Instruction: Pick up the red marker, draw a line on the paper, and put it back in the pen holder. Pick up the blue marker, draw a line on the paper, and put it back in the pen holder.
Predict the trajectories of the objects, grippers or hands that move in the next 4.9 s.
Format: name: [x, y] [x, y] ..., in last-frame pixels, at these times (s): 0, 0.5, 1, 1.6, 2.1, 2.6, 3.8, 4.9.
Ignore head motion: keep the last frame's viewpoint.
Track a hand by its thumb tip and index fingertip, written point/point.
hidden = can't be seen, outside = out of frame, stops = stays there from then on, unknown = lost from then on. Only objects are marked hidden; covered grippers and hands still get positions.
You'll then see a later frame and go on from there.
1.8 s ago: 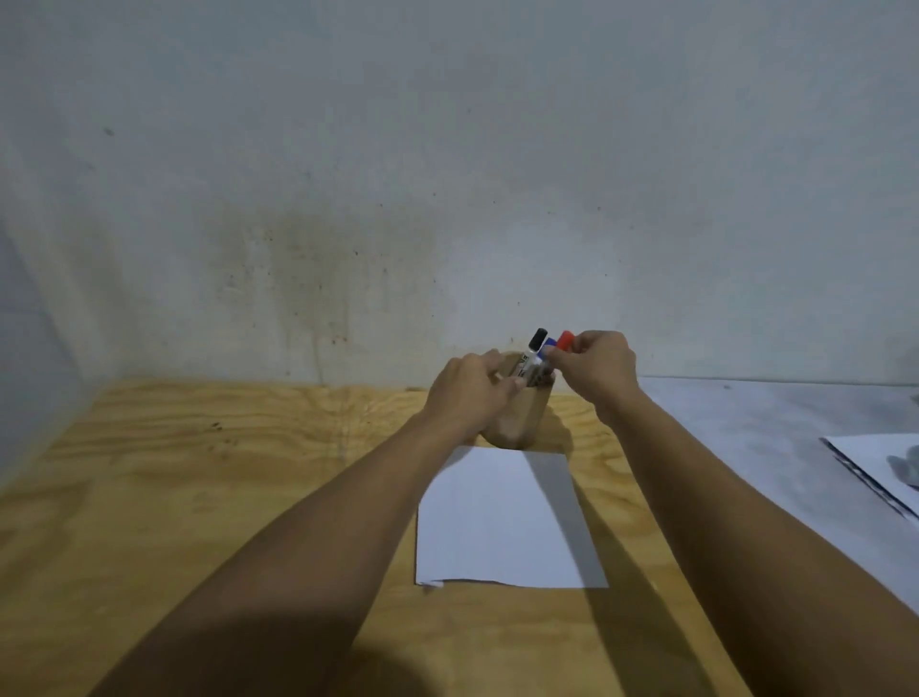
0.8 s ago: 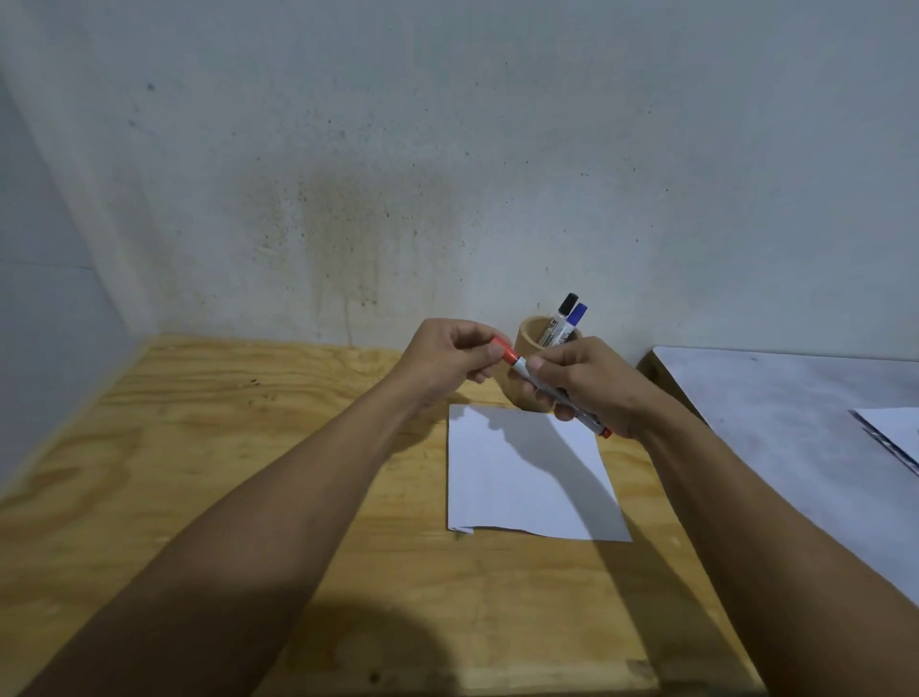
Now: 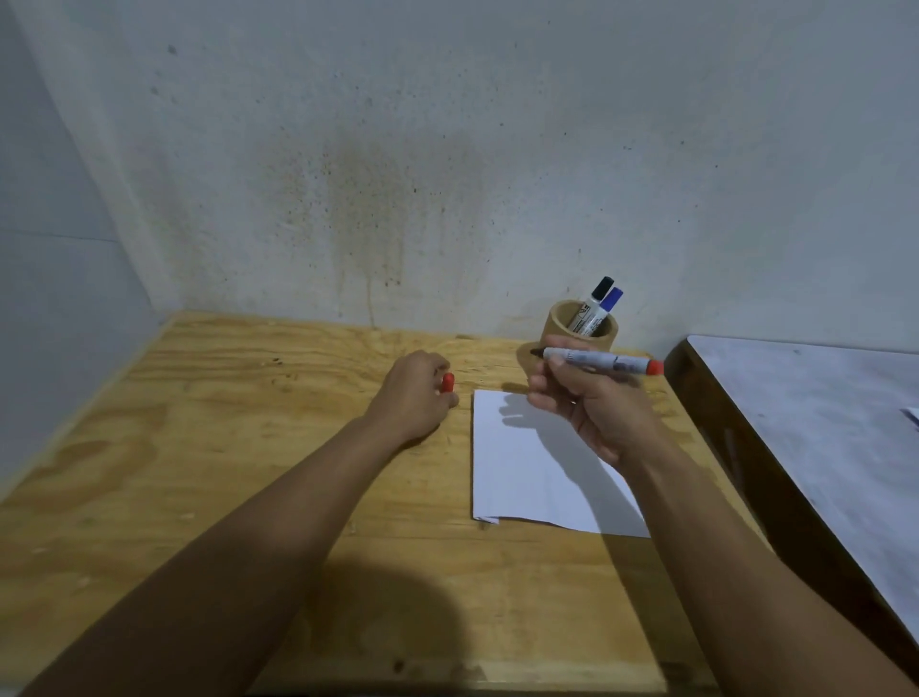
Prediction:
red marker: [600, 361] [539, 368] [535, 376] [531, 377] [551, 368] [559, 362] [638, 277] [600, 329]
blue marker: [596, 318] [596, 318] [596, 318] [596, 318] [596, 318] [596, 318] [596, 318] [657, 222]
red marker cap: [448, 382] [447, 382] [447, 382] [447, 382] [447, 377] [476, 361] hidden [621, 307]
blue marker cap: [612, 299] [612, 299] [612, 299] [612, 299] [612, 299] [612, 299] [612, 299] [696, 168]
left hand: [456, 395]/[447, 365] [489, 440]/[476, 408] [489, 439]/[476, 408] [488, 439]/[477, 407] [483, 428]/[466, 394] [467, 363]/[469, 350] [567, 364]/[566, 311] [535, 370]/[563, 319]
right hand: [549, 359]/[538, 346] [495, 388]/[497, 379] [492, 392]/[497, 391] [488, 394]/[493, 395] [503, 380]/[515, 373] [528, 364]/[533, 360] [650, 287]/[639, 310] [678, 182]/[684, 175]

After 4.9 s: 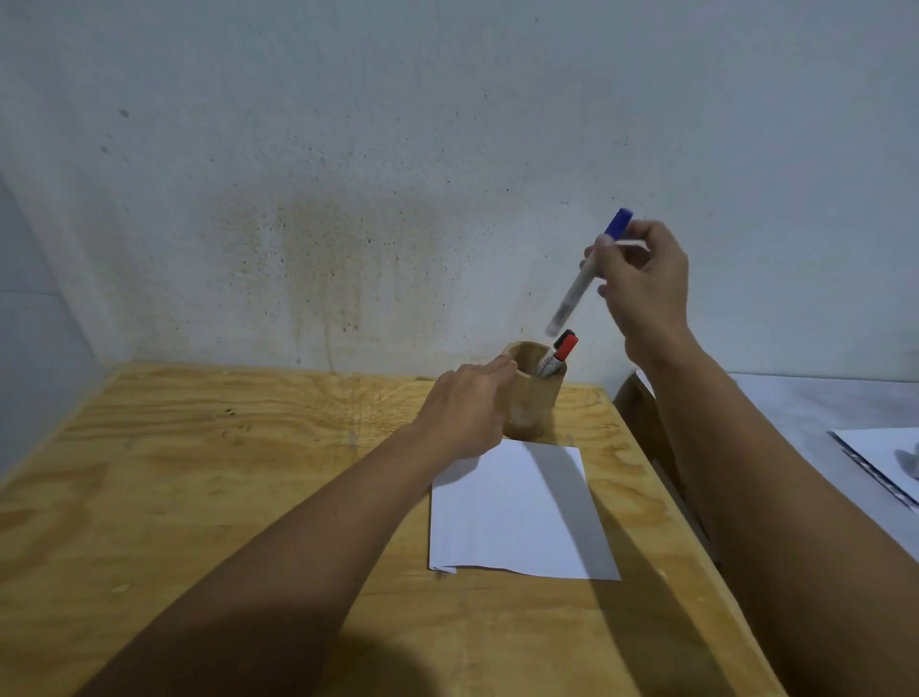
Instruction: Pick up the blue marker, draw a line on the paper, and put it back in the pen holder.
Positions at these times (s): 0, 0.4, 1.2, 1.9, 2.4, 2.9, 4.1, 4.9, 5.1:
blue marker: [589, 272] [552, 385] [510, 426] [496, 417] [496, 421] [496, 421] [520, 379] [572, 323] [563, 343]
blue marker cap: [619, 224] [503, 350] [391, 423] [398, 429] [398, 429] [398, 429] [452, 393] [562, 325] [586, 310]
left hand: [489, 411]/[513, 361] [492, 360]/[493, 335] [393, 427]/[395, 419] [447, 500]/[433, 471] [449, 498]/[436, 465] [449, 497]/[437, 465] [446, 392]/[445, 392] [499, 406]/[514, 365] [483, 403]/[515, 361]
right hand: [605, 236]/[610, 229] [524, 365]/[519, 378] [501, 403]/[481, 390] [457, 434]/[464, 433] [456, 437]/[462, 435] [454, 443]/[459, 444] [492, 378]/[491, 383] [581, 307]/[589, 331] [553, 320]/[565, 315]

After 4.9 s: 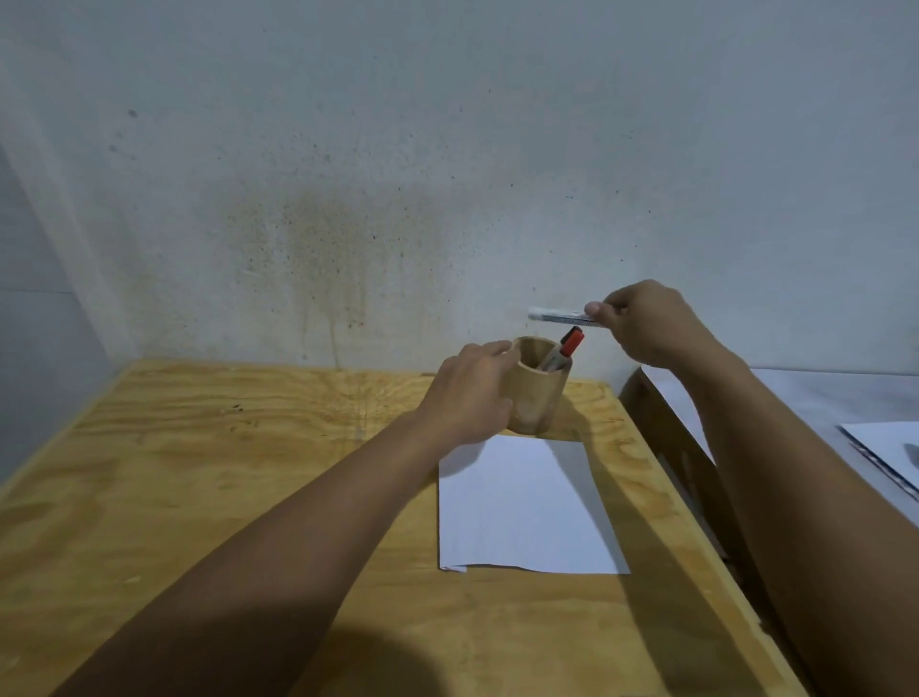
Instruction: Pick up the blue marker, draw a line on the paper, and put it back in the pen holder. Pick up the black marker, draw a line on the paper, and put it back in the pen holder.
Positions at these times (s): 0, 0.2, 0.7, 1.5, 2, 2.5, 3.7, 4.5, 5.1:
blue marker: [577, 318] [568, 338] [566, 344] [562, 356] stops
black marker: [551, 354] [549, 354] [544, 354] [493, 322] [502, 365] [519, 376] [504, 412] stops
blue marker cap: [567, 319] [591, 304] [585, 320] [576, 344] stops
black marker cap: [569, 335] hidden hidden hidden hidden [456, 407] [388, 433] stops
left hand: [505, 401]/[519, 360] [488, 398]/[520, 356] [480, 400]/[519, 353] [499, 340]/[504, 336] [484, 386]/[486, 382] [471, 420]/[465, 406] [454, 486]/[440, 473] stops
right hand: [586, 302]/[594, 326] [558, 314]/[570, 309] [549, 340]/[548, 336] [531, 364]/[528, 368] [495, 355]/[495, 368] [483, 390]/[482, 398] [467, 425]/[474, 424] [464, 426]/[470, 426] [469, 432]/[469, 435]

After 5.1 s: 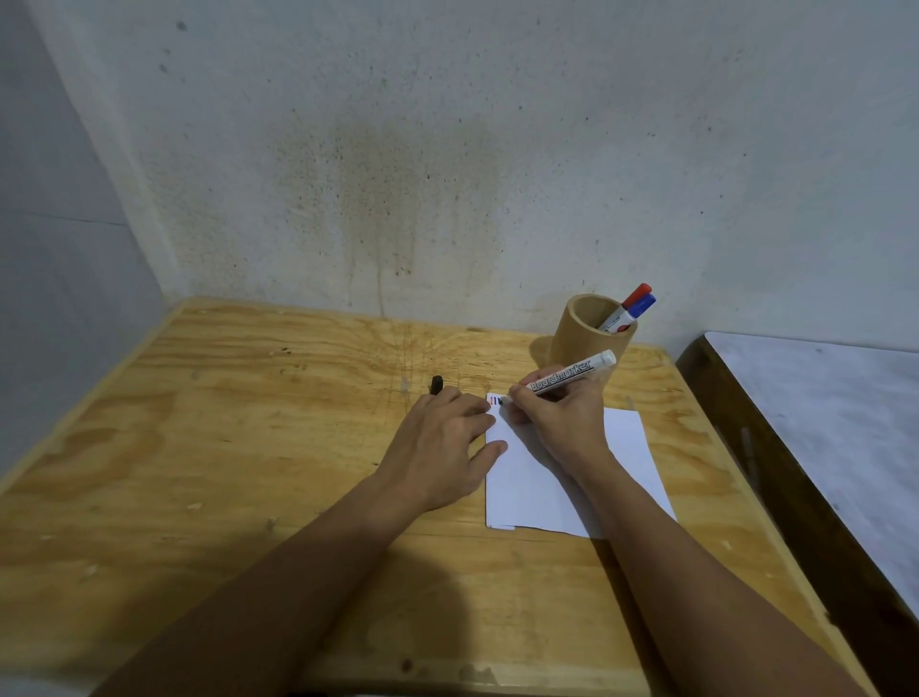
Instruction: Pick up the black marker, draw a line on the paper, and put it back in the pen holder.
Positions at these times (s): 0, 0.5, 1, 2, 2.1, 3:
black marker: [561, 377] [569, 377] [601, 355] [596, 332] [598, 329] [647, 280]
black marker cap: [437, 385] [437, 385] [434, 379] [515, 346] [516, 343] hidden
left hand: [501, 441]/[487, 425] [503, 441]/[491, 421] [439, 389]/[448, 377] [507, 347]/[507, 348] [507, 343]/[509, 345] [553, 359]/[586, 303]
right hand: [519, 390]/[519, 393] [523, 387]/[523, 390] [557, 356]/[557, 351] [559, 332]/[561, 334] [560, 328]/[561, 333] [653, 260]/[660, 262]

